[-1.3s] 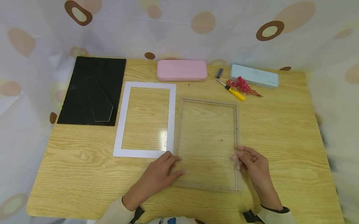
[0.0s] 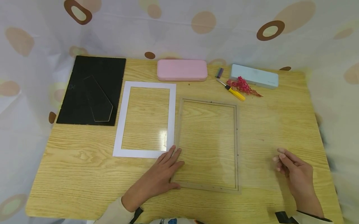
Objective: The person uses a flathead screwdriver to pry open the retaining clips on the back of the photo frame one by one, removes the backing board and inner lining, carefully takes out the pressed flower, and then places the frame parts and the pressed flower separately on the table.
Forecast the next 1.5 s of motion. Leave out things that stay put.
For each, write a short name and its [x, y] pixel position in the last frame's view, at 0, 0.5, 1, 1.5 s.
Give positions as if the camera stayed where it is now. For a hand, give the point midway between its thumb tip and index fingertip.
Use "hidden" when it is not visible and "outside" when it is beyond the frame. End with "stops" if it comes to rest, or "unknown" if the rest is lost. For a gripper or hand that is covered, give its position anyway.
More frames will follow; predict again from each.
clear transparent frame pane: [250, 141] [274, 154] [274, 158] [273, 158]
right hand: [278, 150] [300, 164] stops

